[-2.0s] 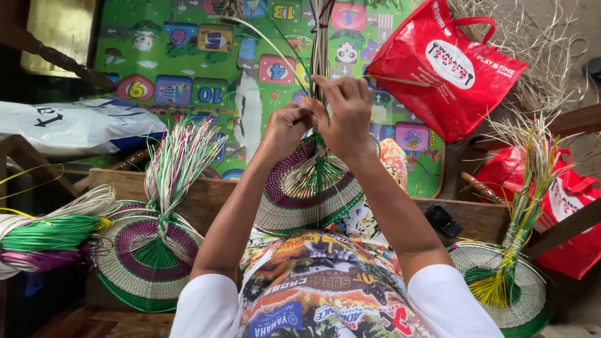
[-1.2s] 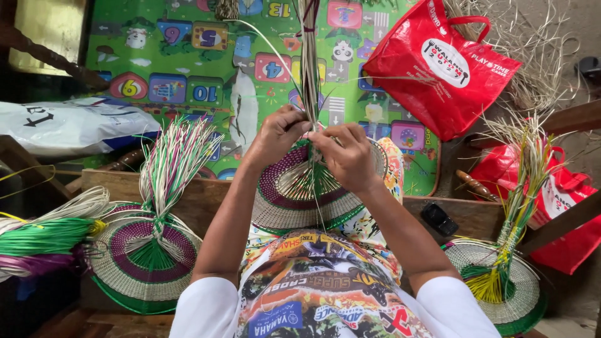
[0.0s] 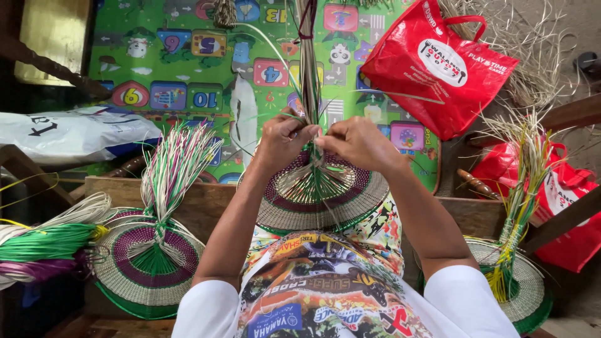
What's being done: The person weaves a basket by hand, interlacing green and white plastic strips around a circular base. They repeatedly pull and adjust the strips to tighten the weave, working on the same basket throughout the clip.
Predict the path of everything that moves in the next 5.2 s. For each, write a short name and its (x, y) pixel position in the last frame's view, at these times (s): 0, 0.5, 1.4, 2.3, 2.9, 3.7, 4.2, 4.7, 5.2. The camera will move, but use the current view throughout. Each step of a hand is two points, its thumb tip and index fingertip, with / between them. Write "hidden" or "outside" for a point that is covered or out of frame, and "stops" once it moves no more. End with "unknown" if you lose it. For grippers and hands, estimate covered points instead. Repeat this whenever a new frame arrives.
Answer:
purple, green and cream woven fan with long strip handle: (316, 173) (321, 172) (319, 184) (325, 194) (356, 191) stops
left hand: (318, 129)/(303, 138) (327, 135)/(311, 133) (318, 143)/(301, 149) (299, 145)/(300, 152) (320, 141)/(320, 155) (317, 147)/(307, 170) (310, 145)/(310, 164) (312, 145)/(307, 167) (311, 145)/(297, 167)
right hand: (320, 143)/(328, 150) (321, 101)/(324, 113) (324, 156)/(334, 158) (295, 173)/(287, 152) (318, 154)/(332, 159) (325, 101)/(318, 110) (324, 119)/(317, 123) (311, 134)/(312, 128) (315, 177)/(318, 171)

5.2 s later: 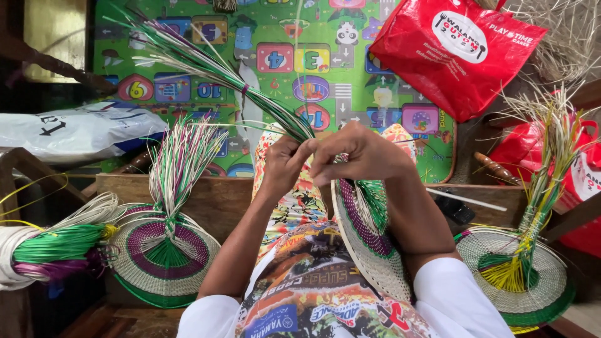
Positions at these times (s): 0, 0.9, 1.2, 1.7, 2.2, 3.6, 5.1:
purple, green and cream woven fan with long strip handle: (358, 192) (359, 191) (355, 186) (339, 149) (328, 148) (323, 157) (321, 155)
left hand: (311, 143)/(298, 166) (326, 145)/(309, 160) (321, 142)/(302, 163) (317, 82)/(299, 95) (324, 89)/(321, 91) (321, 99)/(319, 99) (307, 98)/(307, 104)
right hand: (313, 183)/(316, 177) (333, 131)/(334, 134) (353, 119)/(338, 126) (304, 112)/(329, 100) (315, 107)/(337, 113) (344, 93)/(359, 75) (418, 215)/(443, 215)

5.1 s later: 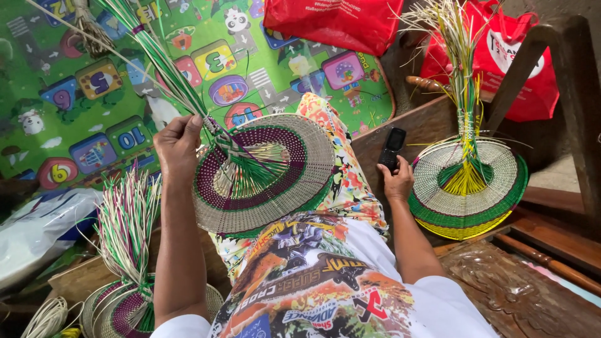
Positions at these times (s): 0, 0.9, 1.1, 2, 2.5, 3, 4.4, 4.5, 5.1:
purple, green and cream woven fan with long strip handle: (244, 163) (246, 164) (246, 165) (247, 164) (245, 165) (245, 172) (228, 173) (226, 173) (232, 171)
small black mobile phone: (392, 149) (392, 151) (392, 151) (393, 149) (377, 147) stops
left hand: (198, 116)/(203, 121) (199, 118)/(203, 124) (200, 118)/(204, 124) (201, 115)/(206, 120) (200, 118)/(205, 122) (197, 132)/(207, 132) (198, 127)/(201, 128) (197, 128)/(201, 127) (202, 125)/(205, 124)
right hand: (378, 165)/(398, 155) (379, 164)/(396, 154) (379, 165)/(396, 154) (379, 166)/(407, 152) (404, 168)/(408, 172) (430, 105)/(436, 100) (198, 90)/(183, 83) (190, 83)/(177, 70) (169, 76)/(155, 31)

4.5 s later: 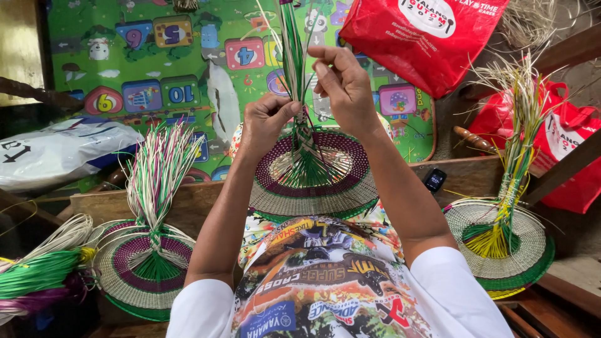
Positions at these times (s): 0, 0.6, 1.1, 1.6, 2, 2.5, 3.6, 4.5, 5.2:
purple, green and cream woven fan with long strip handle: (308, 158) (308, 157) (309, 157) (308, 156) (310, 157) (310, 163) (312, 166) (330, 177) (301, 176)
left hand: (296, 107)/(296, 108) (300, 106)/(300, 106) (300, 105)/(298, 106) (297, 105)/(296, 109) (297, 103)/(298, 108) (302, 106)/(296, 108) (317, 110)/(299, 118) (322, 119)/(308, 136) (256, 123)/(249, 142)
right hand: (319, 65)/(311, 50) (306, 52)/(323, 9) (298, 75)/(299, 75) (308, 72)/(336, 76) (309, 85)/(310, 83) (307, 128)/(315, 125) (332, 173)/(332, 179) (375, 135)/(365, 103) (432, 196)/(360, 105)

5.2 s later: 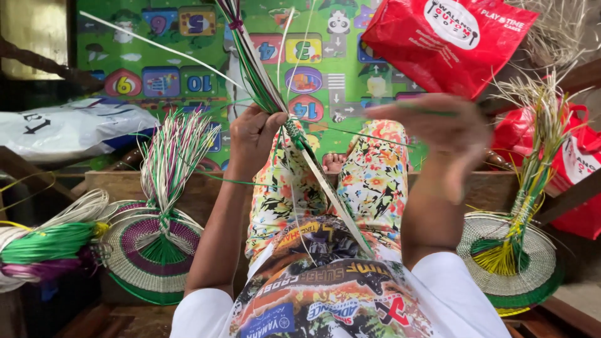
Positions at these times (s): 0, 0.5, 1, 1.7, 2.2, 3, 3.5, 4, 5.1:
purple, green and cream woven fan with long strip handle: (317, 174) (317, 169) (316, 167) (315, 165) (309, 142) (319, 155) (318, 160) (327, 159) (333, 169)
left hand: (279, 117)/(270, 135) (274, 110)/(273, 129) (288, 111)/(273, 126) (281, 102)/(272, 122) (292, 82)/(289, 92) (312, 100)/(309, 110) (313, 104)/(306, 112) (325, 100)/(309, 117) (342, 118)/(328, 125)
right hand: (458, 203)/(395, 106) (283, 115)/(275, 112) (296, 123)/(303, 128) (282, 134)/(276, 122) (281, 105)/(310, 98) (322, 84)/(322, 82) (321, 128)/(322, 131) (335, 91)/(347, 64) (348, 128)/(348, 130)

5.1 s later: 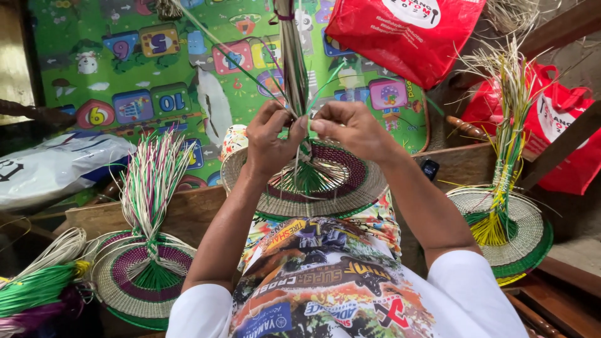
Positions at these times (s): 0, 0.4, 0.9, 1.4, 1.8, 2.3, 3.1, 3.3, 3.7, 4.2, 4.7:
purple, green and cream woven fan with long strip handle: (305, 169) (313, 175) (301, 169) (293, 174) (295, 172) (283, 165) (296, 146) (300, 146) (295, 147) (290, 151) (297, 152)
left hand: (305, 117)/(293, 127) (303, 117)/(293, 134) (271, 116)/(259, 128) (251, 120)/(243, 142) (255, 120)/(245, 133) (237, 110)/(229, 129) (271, 81)/(270, 93) (281, 86)/(281, 94) (275, 91)/(279, 100) (273, 92)/(271, 105) (282, 99)/(279, 104)
right hand: (312, 126)/(313, 128) (345, 142)/(340, 111) (269, 131)/(279, 103) (268, 158)/(267, 156) (266, 122)/(273, 132) (252, 127)/(241, 103) (271, 109)/(288, 102) (282, 113)/(297, 102) (290, 45)/(278, 34) (266, 136)/(268, 138) (275, 91)/(284, 106)

